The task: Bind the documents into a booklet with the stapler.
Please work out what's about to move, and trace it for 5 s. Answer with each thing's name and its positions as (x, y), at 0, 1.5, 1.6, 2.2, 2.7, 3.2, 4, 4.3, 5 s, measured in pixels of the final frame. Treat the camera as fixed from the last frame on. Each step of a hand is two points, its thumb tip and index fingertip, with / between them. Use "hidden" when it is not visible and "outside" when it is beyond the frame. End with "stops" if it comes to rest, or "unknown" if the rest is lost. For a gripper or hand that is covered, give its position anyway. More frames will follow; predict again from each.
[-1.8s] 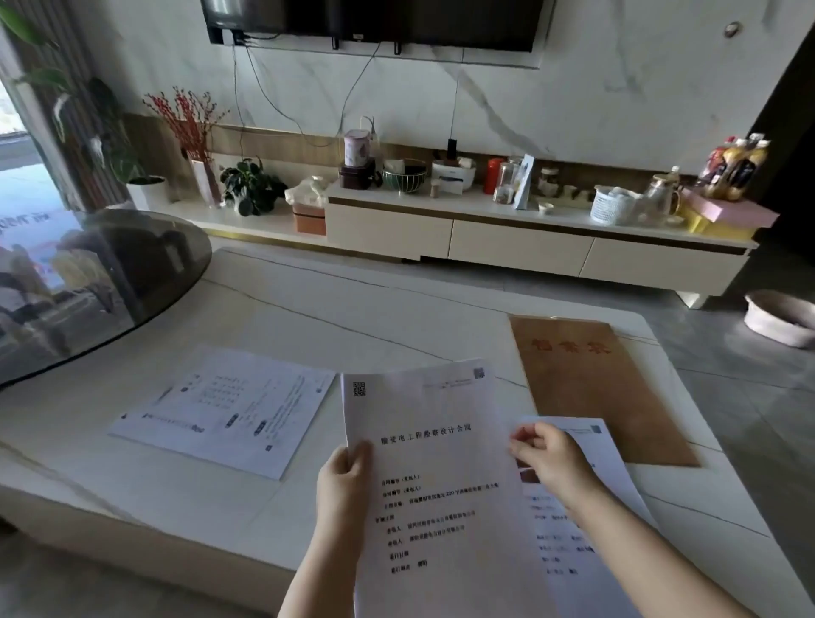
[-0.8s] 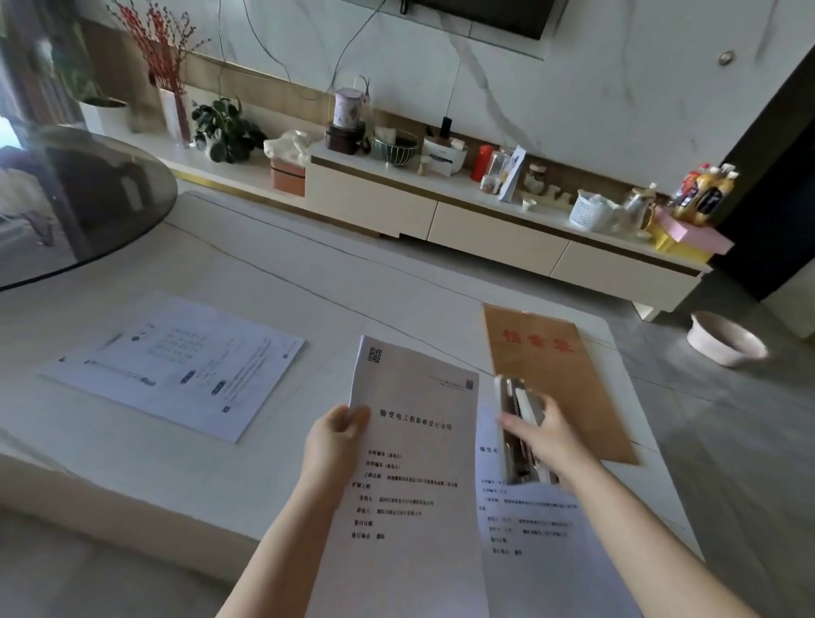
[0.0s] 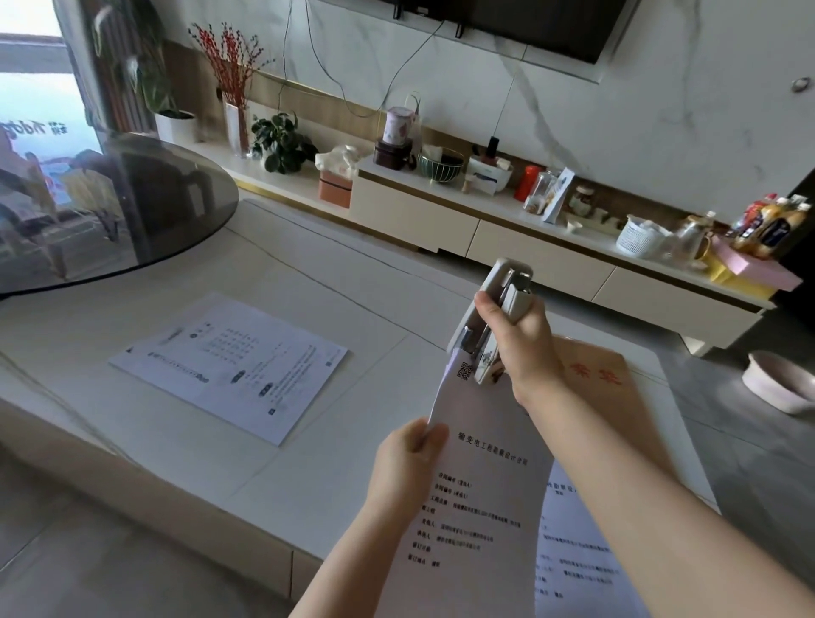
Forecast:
white contract booklet with QR codes: (474, 497) (478, 511) (478, 510) (462, 517) (452, 525) (429, 497) (408, 468) (462, 486) (547, 475)
silver stapler: (492, 319) (496, 326) (493, 325) (458, 347) (476, 356) (530, 333) (556, 446) (639, 469) (594, 524)
left hand: (441, 424)/(446, 444) (459, 426)/(442, 453) (472, 432)/(458, 447) (479, 405)/(464, 400) (481, 422)/(452, 366) (405, 427)/(402, 446) (380, 398)/(388, 407) (437, 417)/(437, 391) (490, 529)/(484, 506)
right hand: (477, 292)/(490, 297) (506, 271)/(498, 294) (508, 271)/(496, 295) (487, 293)/(460, 327) (498, 300)/(468, 334) (561, 284)/(522, 317) (518, 398)/(496, 422) (591, 419)/(584, 448) (555, 476)/(582, 489)

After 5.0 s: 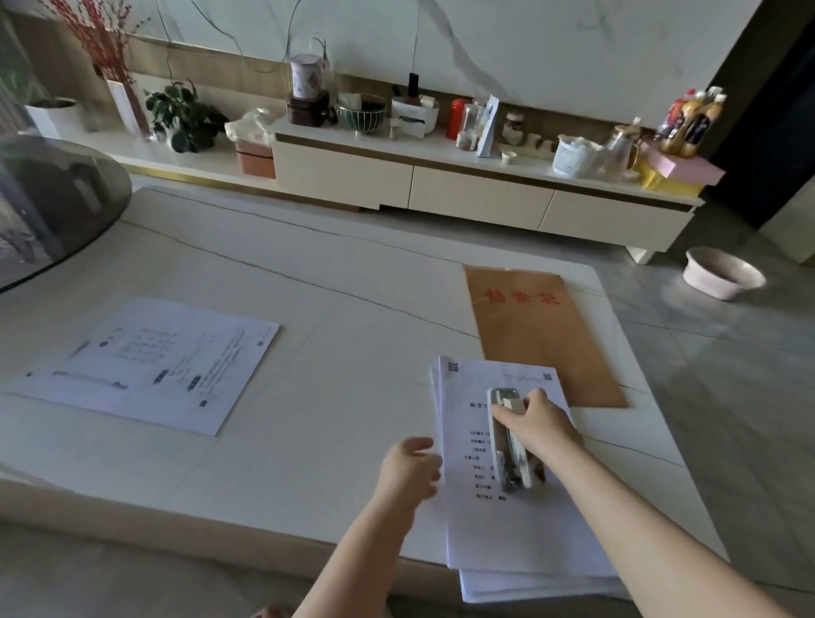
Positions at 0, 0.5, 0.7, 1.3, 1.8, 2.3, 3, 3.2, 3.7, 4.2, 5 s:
silver stapler: (512, 440) (483, 460) (483, 460) (483, 460) (483, 460) (483, 460) (483, 460) (483, 460) (483, 460) (483, 460) (500, 401)
white printed worksheet pages: (153, 362) (153, 362) (153, 362) (163, 362) (199, 412) (158, 502) (264, 343) (318, 372) (341, 364) (399, 427) (386, 444)
left hand: (438, 465)/(433, 445) (303, 425)/(299, 410) (248, 413)/(243, 396) (195, 379)/(183, 365) (199, 452)/(198, 424) (68, 510)/(69, 503) (199, 361)/(193, 351) (243, 376)/(242, 380) (274, 377)/(275, 371) (327, 411)/(331, 413) (328, 421)/(333, 429)
right hand: (494, 402)/(523, 408) (369, 386)/(378, 370) (296, 370)/(304, 363) (248, 326)/(265, 302) (235, 376)/(239, 347) (210, 464)/(218, 415) (339, 319)/(335, 314) (375, 367)/(372, 345) (393, 370)/(392, 350) (450, 387)/(446, 381) (498, 391)/(507, 379)

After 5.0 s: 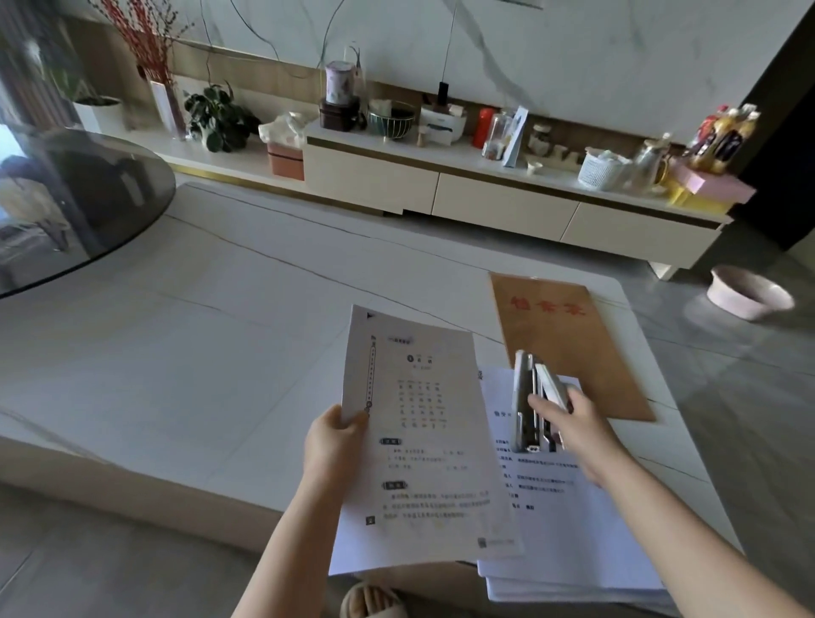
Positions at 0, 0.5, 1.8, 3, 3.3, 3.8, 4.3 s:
silver stapler: (537, 403) (492, 233) (409, 239) (409, 236) (407, 233) (417, 235) (402, 252)
white printed worksheet pages: (420, 440) (444, 434) (460, 434) (461, 436) (462, 435) (460, 436) (429, 436)
left hand: (362, 414)/(367, 423) (381, 415)/(388, 424) (397, 400)/(405, 410) (395, 399)/(401, 409) (395, 399)/(404, 408) (395, 403)/(400, 412) (414, 378)/(399, 353)
right hand: (529, 395)/(537, 384) (489, 240)/(491, 245) (432, 245)/(437, 253) (425, 221)/(429, 235) (425, 203)/(424, 229) (435, 211)/(429, 229) (415, 226)/(414, 247)

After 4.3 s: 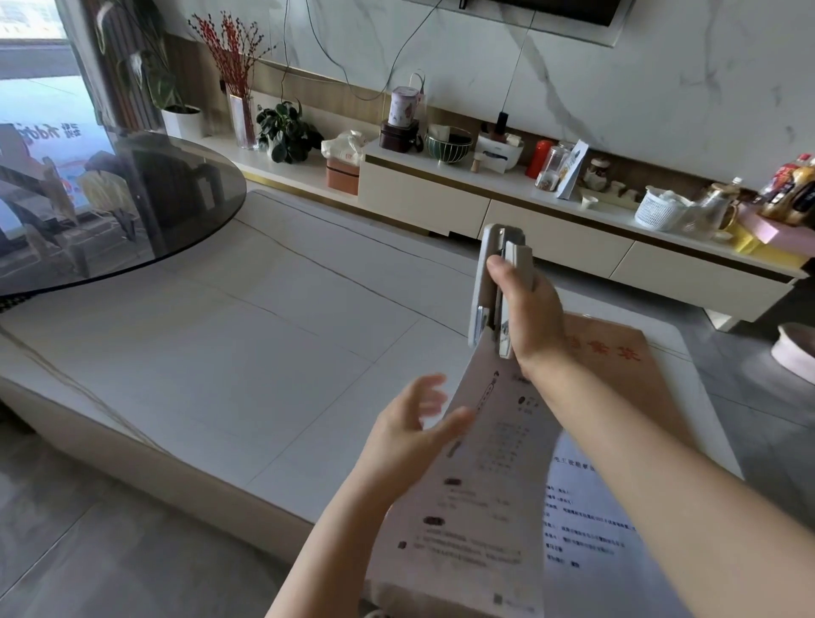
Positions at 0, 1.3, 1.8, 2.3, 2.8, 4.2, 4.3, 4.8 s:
white contract booklet with QR codes: (592, 529) (592, 529) (592, 529) (592, 529) (592, 529) (588, 431) (584, 427) (550, 412)
silver stapler: (499, 288) (476, 325) (463, 319) (378, 357) (338, 334) stops
white printed worksheet pages: (484, 474) (459, 514) (447, 491) (409, 488) (414, 491) (588, 547) (584, 547) (558, 537)
white contract booklet with QR codes: hidden hidden hidden hidden hidden (519, 617) (518, 617) outside
left hand: (475, 410)/(457, 382) (459, 404)/(443, 419) (398, 392)/(387, 413) (347, 398)/(347, 413) (358, 390)/(353, 409) (546, 510)/(522, 480) (545, 514)/(518, 480) (505, 506)/(514, 492)
right hand: (492, 258)/(484, 277) (480, 278)/(463, 321) (454, 295)/(458, 310) (366, 346)/(382, 352) (445, 362)/(450, 386) (686, 569)/(689, 552) (681, 573)/(689, 550) (641, 552)/(633, 537)

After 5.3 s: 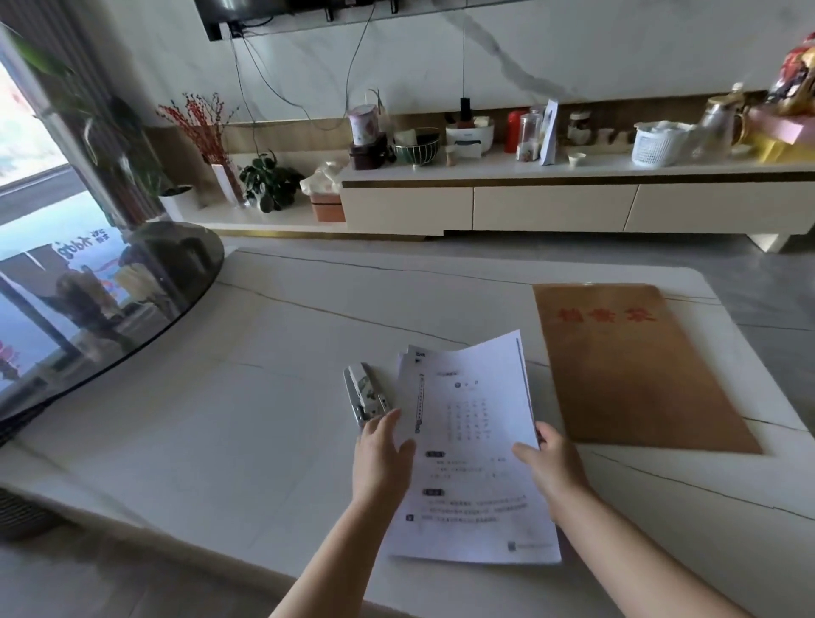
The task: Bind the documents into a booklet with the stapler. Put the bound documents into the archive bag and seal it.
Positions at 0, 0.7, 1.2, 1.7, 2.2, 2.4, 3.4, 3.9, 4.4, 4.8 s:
white contract booklet with QR codes: (416, 350) (375, 415) stops
white printed worksheet pages: (469, 452) (397, 425) (397, 425) (397, 425) (397, 425) (397, 425) (397, 425) (397, 425) (397, 425) (394, 416)
brown paper archive bag: (630, 363) (630, 363) (605, 376) (601, 378) outside outside (677, 443) (684, 429) (627, 403) (570, 414)
left hand: (409, 439)/(397, 406) (437, 429)/(416, 400) (441, 429)/(418, 399) (489, 357)/(439, 318) (498, 257)/(418, 207) (492, 287)/(494, 281) (544, 441)/(545, 444) (594, 536)/(580, 490) (513, 460)/(518, 441) (421, 486)/(424, 444)
right hand: (515, 449)/(513, 434) (531, 396)/(527, 389) (563, 434)/(561, 415) (703, 372)/(669, 366) unknown

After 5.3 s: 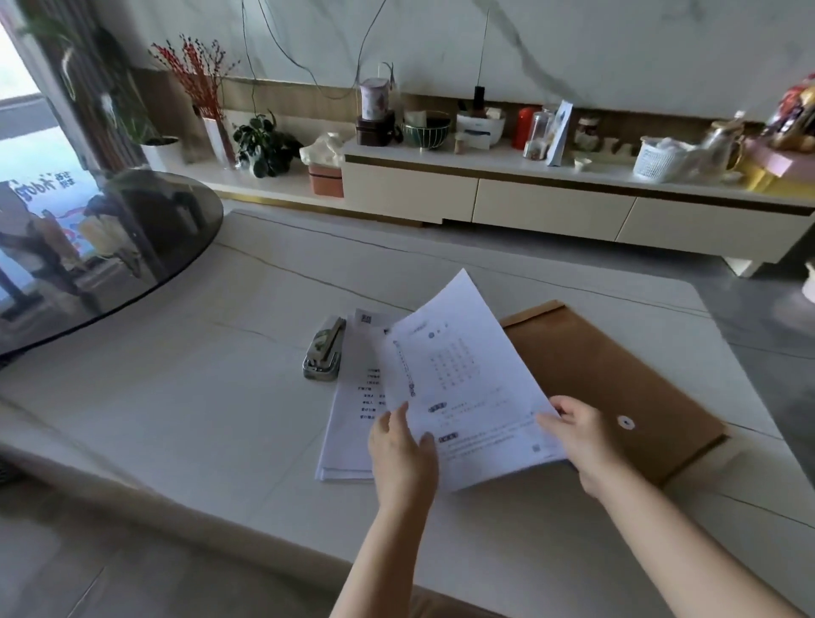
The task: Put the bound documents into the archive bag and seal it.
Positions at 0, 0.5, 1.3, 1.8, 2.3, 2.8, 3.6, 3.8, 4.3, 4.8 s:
white printed worksheet pages: (465, 392) (511, 421) (664, 397) (758, 510) (810, 557) outside (691, 510) (703, 508) (698, 508) (696, 499)
brown paper archive bag: (611, 389) (611, 389) (611, 389) (611, 389) (784, 420) (814, 424) (808, 437) (787, 426) (746, 418) outside
left hand: (422, 427)/(397, 395) (460, 415)/(474, 406) (543, 400)/(527, 361) (634, 500)/(632, 495) (612, 468)/(603, 474) (604, 434)/(608, 453) (601, 467)/(598, 484) (596, 465)/(592, 477) (598, 481)/(579, 473) (621, 473)/(615, 483)
right hand: (535, 415)/(530, 411) (572, 420)/(607, 375) (783, 429)/(789, 427) outside outside outside (789, 552)/(772, 551) (811, 555)/(802, 550) (790, 588)/(772, 548) (743, 521)/(721, 510)

